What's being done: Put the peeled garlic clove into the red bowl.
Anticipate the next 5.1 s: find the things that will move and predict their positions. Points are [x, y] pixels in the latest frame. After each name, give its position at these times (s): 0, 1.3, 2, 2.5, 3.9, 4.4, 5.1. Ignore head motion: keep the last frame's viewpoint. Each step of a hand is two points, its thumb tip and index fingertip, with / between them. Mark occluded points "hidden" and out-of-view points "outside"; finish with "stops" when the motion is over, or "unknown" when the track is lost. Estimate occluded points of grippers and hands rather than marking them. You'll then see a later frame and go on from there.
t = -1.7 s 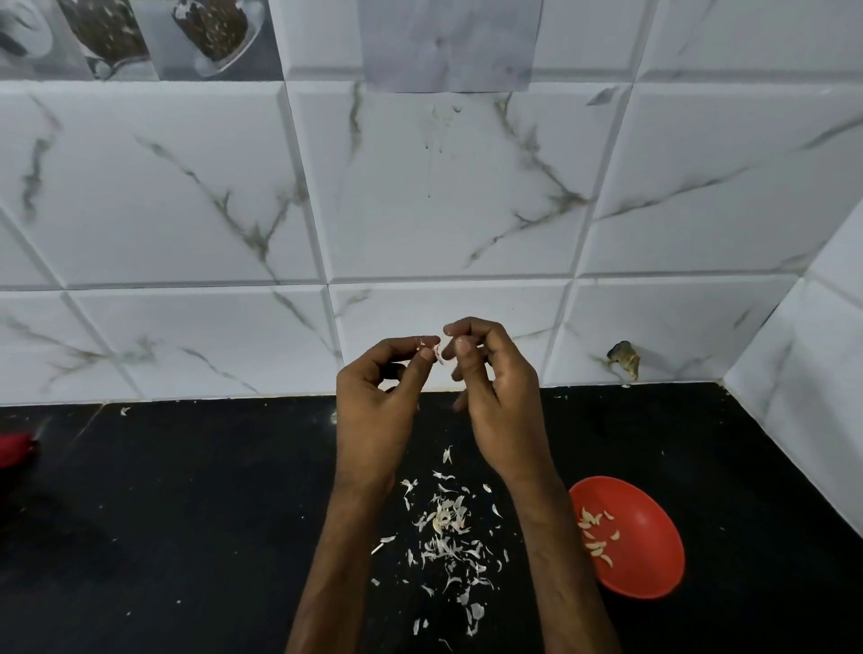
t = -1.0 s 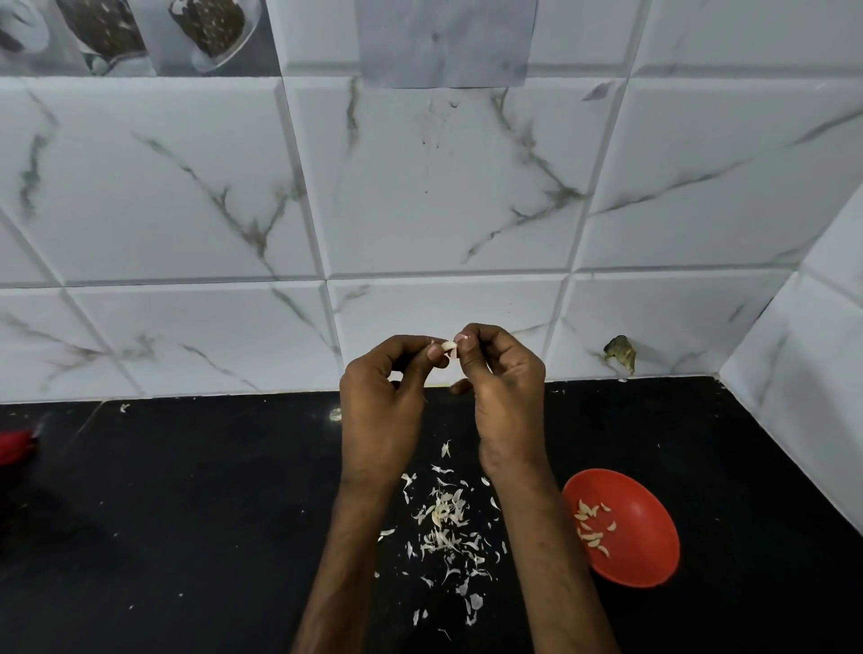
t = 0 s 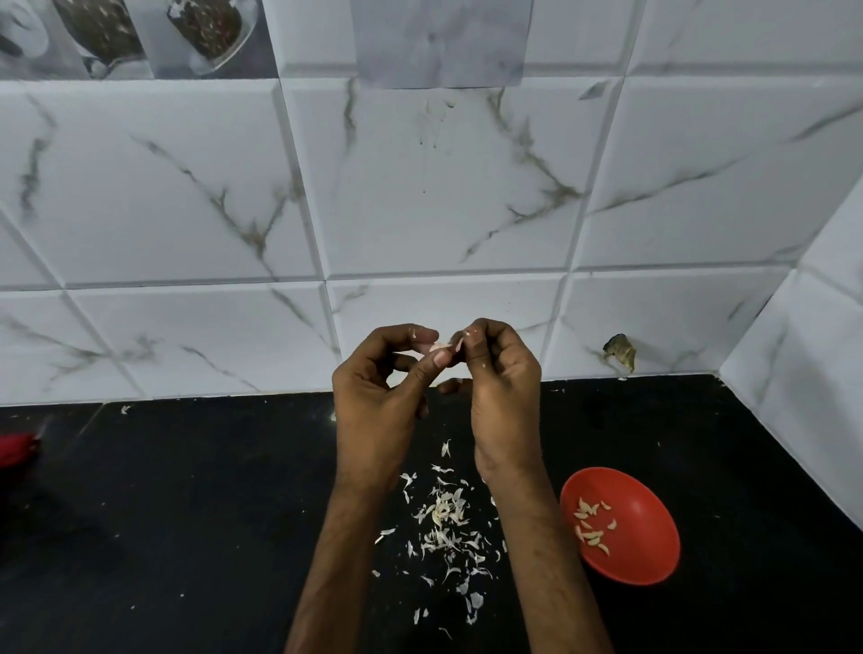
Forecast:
garlic clove: [446, 348] [452, 351] [450, 341] [443, 340] [427, 327] [432, 330] [437, 325]
left hand: [445, 352]/[433, 342] [442, 351]/[439, 352] [451, 353]/[440, 337] [432, 343]/[436, 343] [416, 333]/[420, 327] [420, 335]/[426, 331] [434, 327]/[433, 330]
right hand: [469, 331]/[458, 338] [465, 335]/[455, 343] [472, 333]/[467, 338] [461, 326]/[454, 336] [455, 319]/[448, 320] [433, 327]/[448, 306] [447, 325]/[468, 304]

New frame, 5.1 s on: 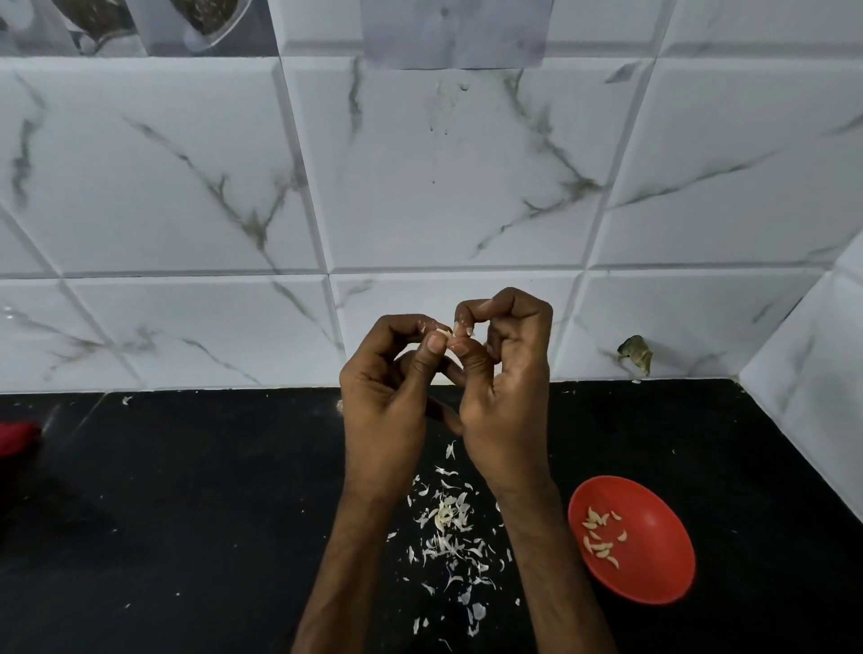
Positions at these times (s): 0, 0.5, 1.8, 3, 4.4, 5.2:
garlic clove: [444, 333] [445, 330] [437, 344] [403, 336] [428, 416] [555, 477]
left hand: [440, 336]/[439, 338] [444, 340]/[442, 337] [428, 349]/[429, 340] [396, 340]/[401, 330] [422, 420]/[419, 413] [546, 484]/[551, 473]
right hand: [455, 333]/[479, 312] [459, 322]/[483, 306] [446, 351]/[446, 349] [452, 409]/[452, 421] [467, 455]/[457, 452] [604, 451]/[546, 430]

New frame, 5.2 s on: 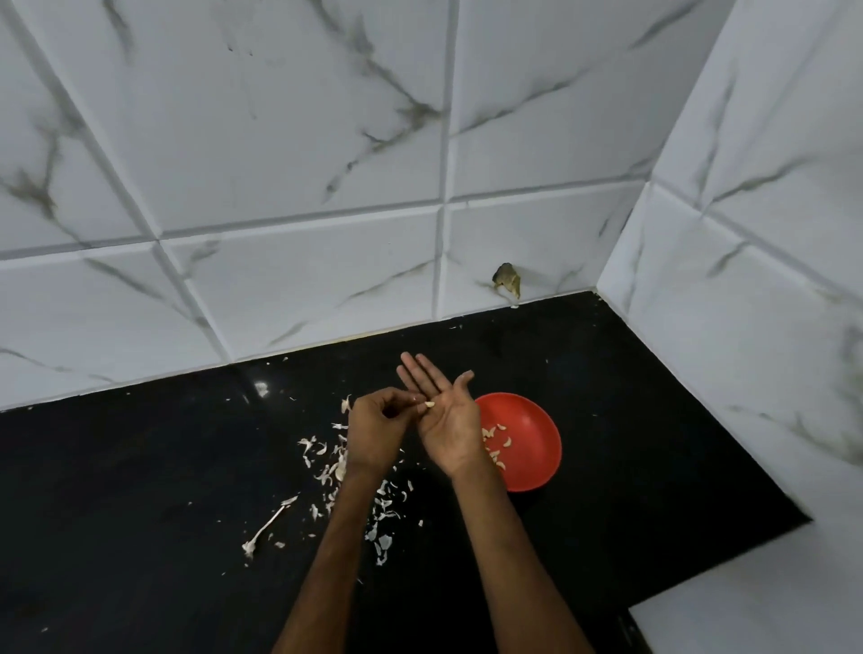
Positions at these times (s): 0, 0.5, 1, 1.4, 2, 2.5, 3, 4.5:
garlic clove: [429, 405] [508, 427] hidden hidden hidden hidden hidden hidden
garlic clove: hidden hidden hidden hidden hidden hidden [362, 466] [317, 469]
left hand: [422, 412]/[424, 402] [482, 406]/[498, 408] [458, 418]/[466, 412] [339, 481]/[343, 460] [325, 503]/[326, 502] [300, 484]/[299, 472] [318, 479]/[318, 476] [312, 474]/[313, 479]
right hand: [471, 371]/[421, 364] [548, 405]/[507, 392] [503, 407]/[486, 408] [376, 501]/[380, 460] [367, 477]/[361, 450] [359, 478]/[350, 471] [368, 461]/[357, 459] [319, 468]/[326, 476]

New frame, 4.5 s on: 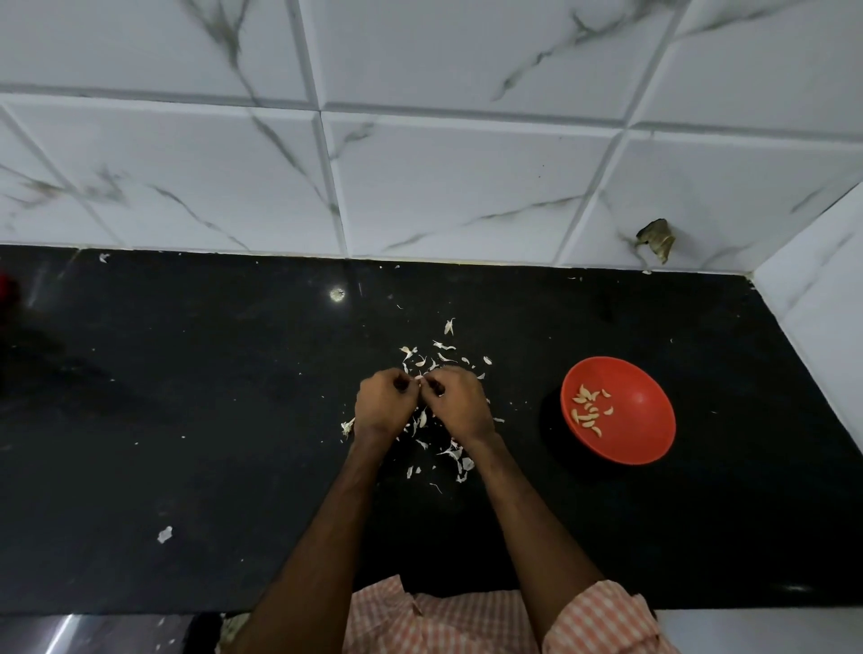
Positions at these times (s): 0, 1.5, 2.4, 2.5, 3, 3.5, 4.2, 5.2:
garlic clove: [419, 379] [422, 367] [431, 351] [432, 349] [443, 344] [440, 342] [455, 346] [449, 329]
left hand: [415, 382]/[413, 387] [417, 373]/[422, 391] [423, 358]/[430, 373] [422, 356]/[430, 373] [443, 366]/[433, 356] [435, 345]/[437, 357] [451, 349]/[447, 370] [442, 332]/[439, 333]
right hand: [422, 379]/[426, 388] [426, 372]/[418, 372] [436, 350]/[431, 347] [438, 348]/[431, 347] [449, 342]/[442, 341] [443, 341]/[441, 339] [460, 345]/[455, 355] [452, 332]/[462, 316]

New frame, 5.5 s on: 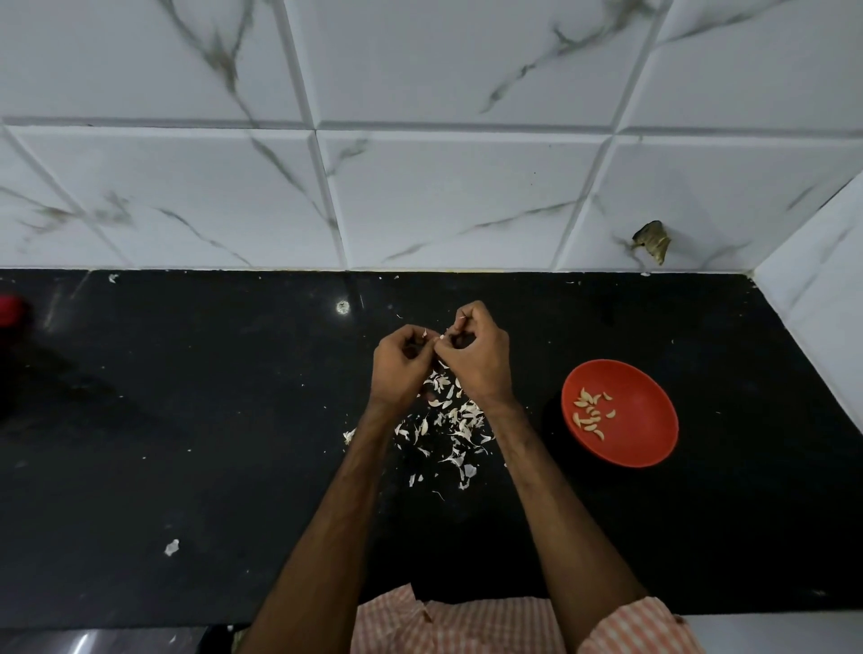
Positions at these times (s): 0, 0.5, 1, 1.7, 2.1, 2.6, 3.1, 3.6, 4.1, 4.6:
garlic clove: [441, 337] [432, 329] [438, 327] [445, 326] [442, 325] [439, 322] stops
left hand: [435, 341]/[437, 340] [425, 333]/[425, 337] [431, 329]/[431, 329] [437, 329]/[439, 327] [433, 328]/[435, 325] [432, 325]/[435, 329] [430, 323]/[431, 331] [436, 327]/[437, 338] [428, 321]/[428, 337] [432, 317]/[431, 326]
right hand: [443, 343]/[456, 329] [436, 338]/[443, 326] [438, 333]/[436, 330] [441, 331]/[443, 334] [441, 332]/[441, 333] [443, 327]/[440, 331] [447, 320]/[443, 322] [445, 328]/[444, 326] [440, 325]/[439, 323] [433, 330]/[435, 330]

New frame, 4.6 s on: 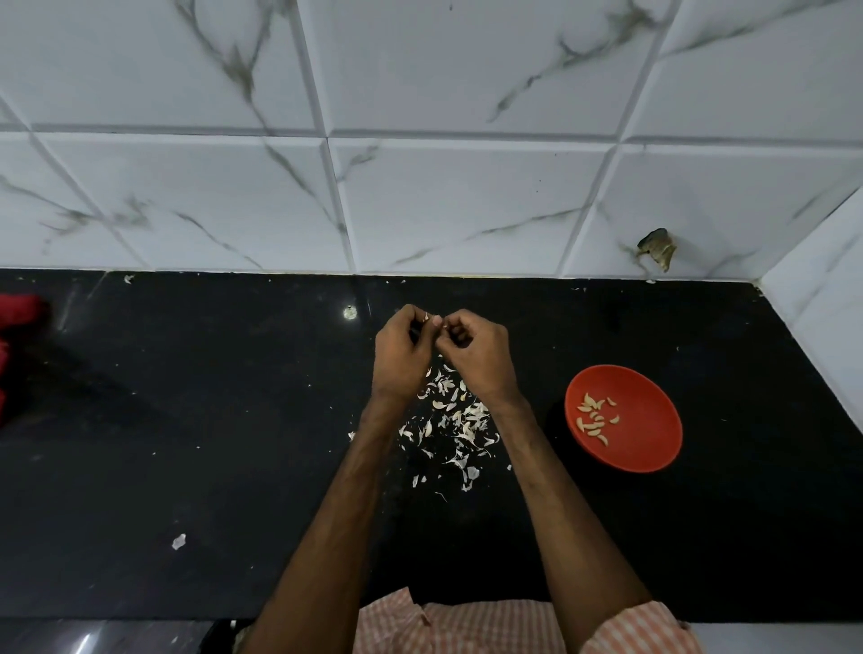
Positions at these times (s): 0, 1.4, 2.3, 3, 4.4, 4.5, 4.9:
left hand: [437, 319]/[436, 328] [435, 326]/[436, 318] [430, 320]/[433, 317] [433, 321]/[434, 322] [426, 312]/[432, 315] stops
right hand: [438, 332]/[440, 332] [436, 326]/[437, 324] [438, 324]/[441, 321] [440, 325]/[444, 323] [443, 317]/[438, 309] [439, 318]/[436, 309] [445, 313]/[442, 308]

